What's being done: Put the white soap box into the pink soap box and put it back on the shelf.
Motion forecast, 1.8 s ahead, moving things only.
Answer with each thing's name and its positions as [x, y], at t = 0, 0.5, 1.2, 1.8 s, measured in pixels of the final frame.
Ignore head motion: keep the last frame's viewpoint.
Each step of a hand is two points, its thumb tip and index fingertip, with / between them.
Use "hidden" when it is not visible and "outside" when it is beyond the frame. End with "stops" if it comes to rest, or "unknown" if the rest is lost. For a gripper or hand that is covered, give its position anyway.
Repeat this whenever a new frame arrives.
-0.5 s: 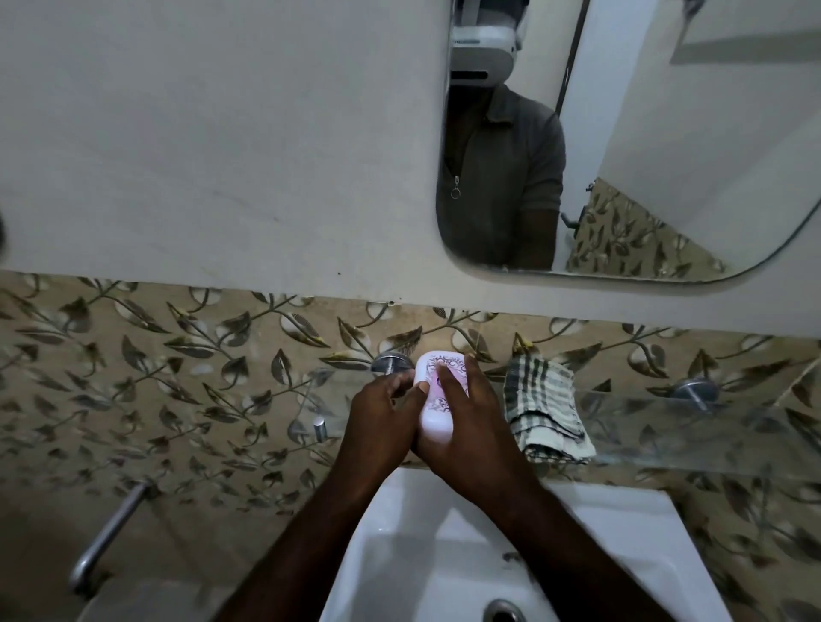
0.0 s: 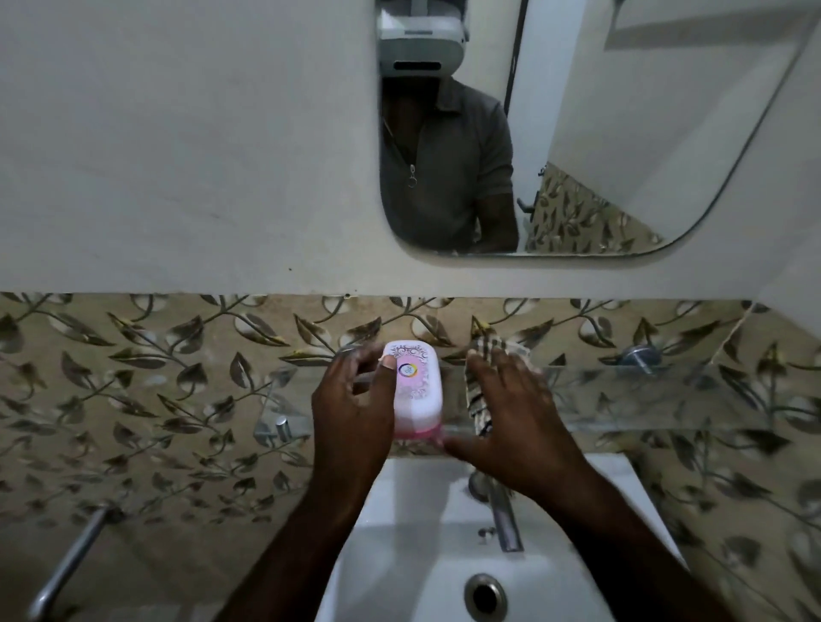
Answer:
folded checkered cloth: [500, 382] [626, 499] [613, 485] [595, 484]
left hand: [384, 357]/[386, 344] [633, 550]/[549, 419] [595, 484]/[567, 453] [593, 510]/[572, 475]
right hand: [438, 440]/[469, 348] [664, 470]/[649, 442] [630, 488]/[648, 466] [556, 494]/[582, 498]

